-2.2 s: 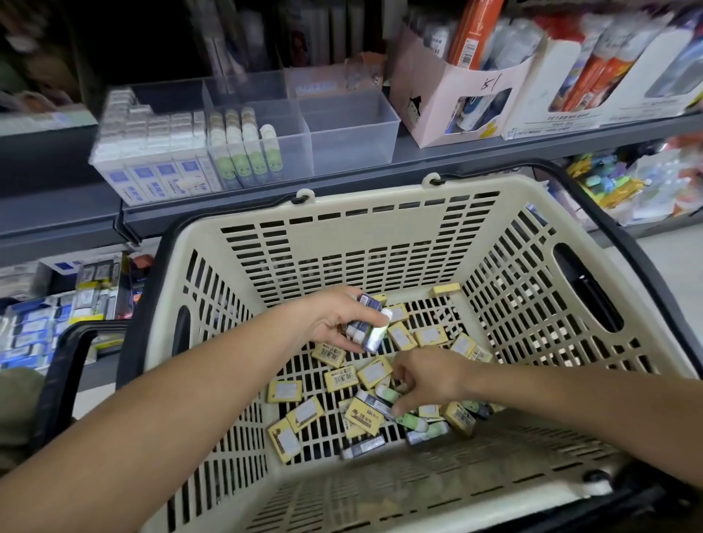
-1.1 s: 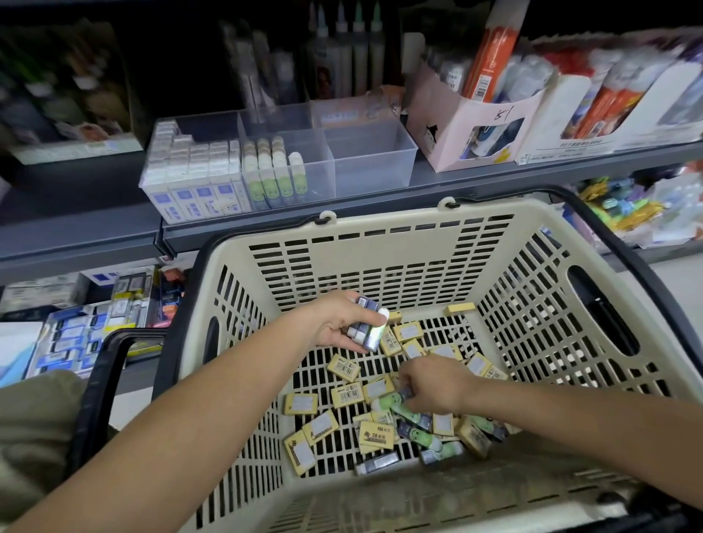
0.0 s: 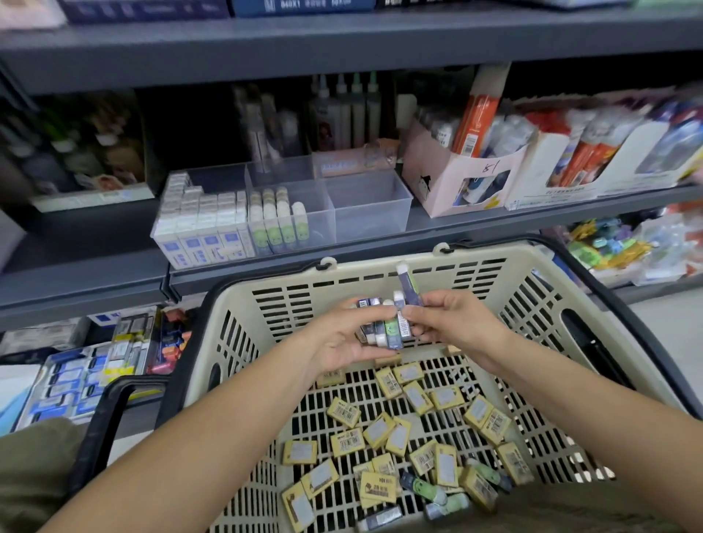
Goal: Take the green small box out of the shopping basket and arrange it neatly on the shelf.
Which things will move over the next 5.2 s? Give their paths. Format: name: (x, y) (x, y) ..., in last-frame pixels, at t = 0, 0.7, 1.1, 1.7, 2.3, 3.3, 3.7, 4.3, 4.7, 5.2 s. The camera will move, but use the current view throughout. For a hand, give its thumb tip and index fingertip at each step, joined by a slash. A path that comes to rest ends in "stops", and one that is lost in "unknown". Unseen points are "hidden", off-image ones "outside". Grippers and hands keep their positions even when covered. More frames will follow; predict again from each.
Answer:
bunch of small green and navy boxes: (383, 324) (346, 302) (347, 304) (365, 307) (372, 329) (247, 260) (246, 243) (253, 247) (240, 242) (237, 238)
small green and navy box: (408, 285) (361, 262) (375, 257) (379, 301) hidden hidden hidden hidden hidden hidden
small green and navy box: hidden hidden hidden (411, 402) (406, 387) (294, 178) (290, 194) hidden hidden hidden
small green and navy box: hidden hidden hidden hidden hidden hidden hidden (267, 239) (291, 174) (301, 203)
left hand: (401, 317)/(396, 307) (370, 290)/(367, 282) (376, 291)/(370, 283) (389, 296)/(376, 288) (396, 321)/(383, 310) (273, 257)/(261, 243) (276, 238)/(264, 229) (276, 238)/(267, 229) (265, 231)/(258, 222) (256, 228)/(246, 224)
right hand: (400, 313)/(396, 311) (360, 289)/(350, 286) (374, 282)/(366, 284) (377, 337)/(387, 332) (402, 395)/(418, 392) (309, 172)/(295, 173) (296, 193)/(292, 196) (262, 219)/(259, 213) (287, 154)/(290, 151) (296, 193)/(297, 196)

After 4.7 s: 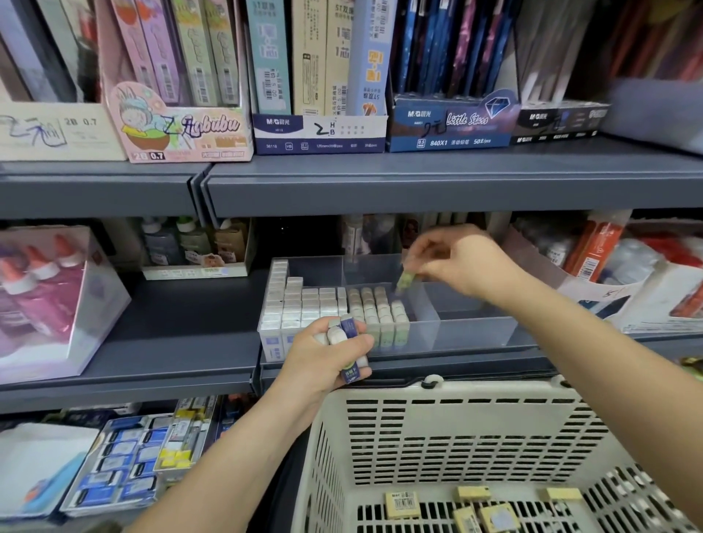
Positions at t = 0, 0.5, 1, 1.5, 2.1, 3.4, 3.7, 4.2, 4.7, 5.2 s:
small green and navy box: (404, 282) (397, 303) hidden hidden hidden hidden hidden hidden hidden hidden
small green and navy box: hidden (355, 335) (361, 329) (405, 260) (395, 289) stops
left hand: (372, 339)/(365, 328) (363, 335)/(354, 329) (361, 329)/(354, 321) (380, 338)/(369, 338) (379, 338)/(367, 337) (379, 339)/(368, 338) (378, 338)/(368, 338) (379, 338)/(367, 339) (386, 347)/(375, 339) (385, 347)/(374, 342)
right hand: (403, 263)/(406, 261) (393, 293)/(392, 295) (364, 352)/(371, 343) (411, 247)/(403, 242) (396, 276)/(386, 272) (394, 292)/(389, 292) (398, 292)/(389, 285) (405, 290)/(397, 295) (408, 291)/(402, 286) (404, 298)/(400, 295)

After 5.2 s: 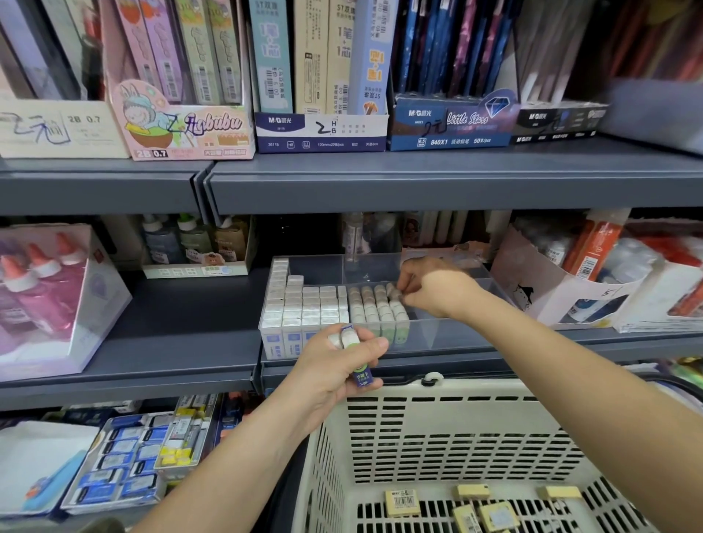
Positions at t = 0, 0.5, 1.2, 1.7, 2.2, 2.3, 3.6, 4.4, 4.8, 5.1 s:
bunch of small green and navy boxes: (355, 354) (354, 354) (361, 353) (353, 338) (359, 340) (360, 341) hidden hidden hidden hidden
small green and navy box: hidden hidden (374, 351) (420, 307) (415, 328) stops
small green and navy box: hidden hidden hidden (363, 341) (373, 342) (376, 342) (414, 309) stops
small green and navy box: hidden hidden hidden (335, 332) (336, 334) (336, 335) (366, 331) (419, 285) (410, 304) (413, 304)
left hand: (385, 345)/(374, 339) (386, 344)/(375, 339) (397, 354)/(390, 332) (370, 323)/(373, 324) (378, 331)/(374, 328) (379, 332)/(373, 325) (356, 321)/(368, 313) (369, 333)/(381, 326) (369, 334)/(380, 329) (380, 347)/(392, 343)
right hand: (403, 296)/(400, 294) (409, 297)/(406, 286) (374, 333)/(371, 328) (415, 300)/(424, 301) (409, 302)/(402, 305) (388, 319)/(388, 318) (415, 294)/(408, 299) (424, 268)/(416, 268) (410, 294)/(404, 296) (426, 288)/(416, 279)

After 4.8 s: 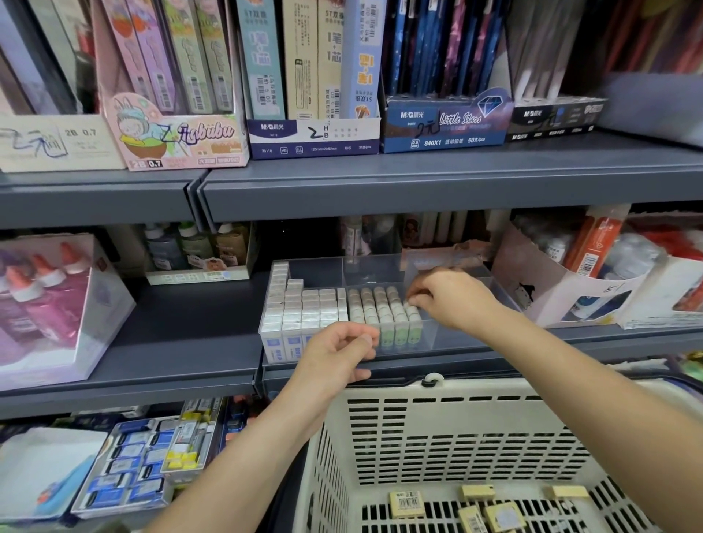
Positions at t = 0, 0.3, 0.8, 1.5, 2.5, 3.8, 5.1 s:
left hand: (368, 336)/(379, 331) (379, 349)/(391, 345) (483, 484)/(490, 490) outside outside outside outside
right hand: (409, 295)/(404, 297) (425, 289)/(415, 280) (519, 526)/(518, 525) outside outside outside outside

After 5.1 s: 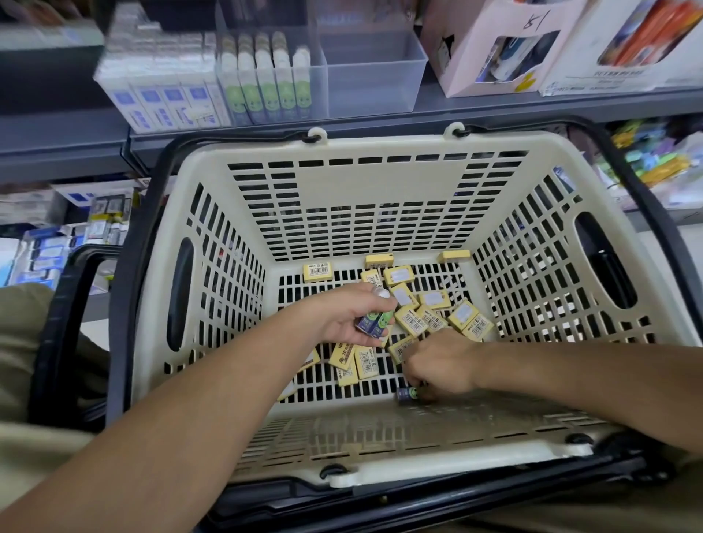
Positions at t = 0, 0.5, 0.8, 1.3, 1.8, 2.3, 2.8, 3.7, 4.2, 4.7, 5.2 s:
small green and navy box: (414, 393) (370, 320) (370, 320) (319, 314) (283, 29) (283, 2) (285, 29) (280, 23) stops
second bunch of small green and navy boxes: (376, 315) (367, 257) (321, 238) (308, 230) (238, 79) (239, 91) stops
left hand: (398, 307)/(388, 305) (383, 269)/(375, 251) (346, 250)/(340, 231) (334, 237)/(326, 219) (266, 75)/(253, 69) (265, 89)/(258, 83) (267, 93)/(259, 87) stops
right hand: (424, 384)/(416, 380) (400, 285)/(391, 290) (379, 314)/(379, 305) (330, 308)/(328, 301) (316, 57)/(320, 49) (304, 9)/(294, 13) (301, 29)/(295, 40) (302, 42)/(299, 47) (299, 46)/(302, 47) (287, 39)/(292, 46) (292, 34)/(296, 47)

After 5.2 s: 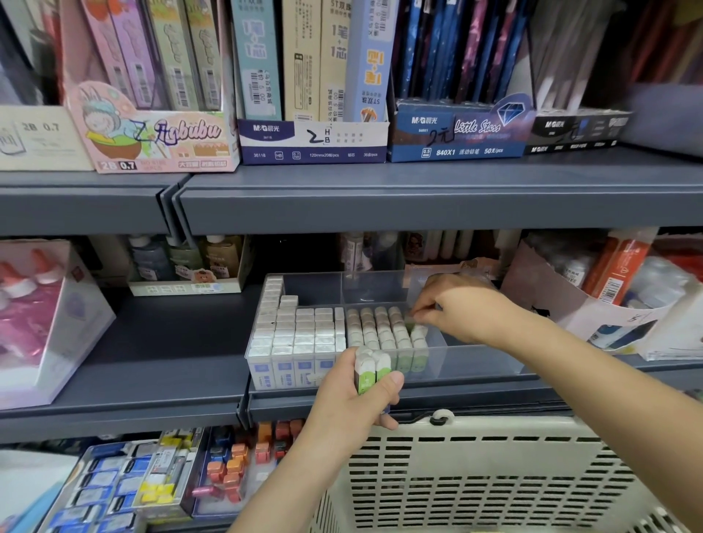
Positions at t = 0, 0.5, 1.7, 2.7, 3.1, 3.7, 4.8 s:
small green and navy box: hidden hidden hidden hidden hidden (387, 366) (406, 308)
right hand: (410, 312)/(409, 317) (408, 308)/(402, 307) (423, 306)/(423, 315) (374, 288)/(375, 328) (374, 285)/(384, 328) (398, 319)/(401, 325) (401, 302)/(407, 301)

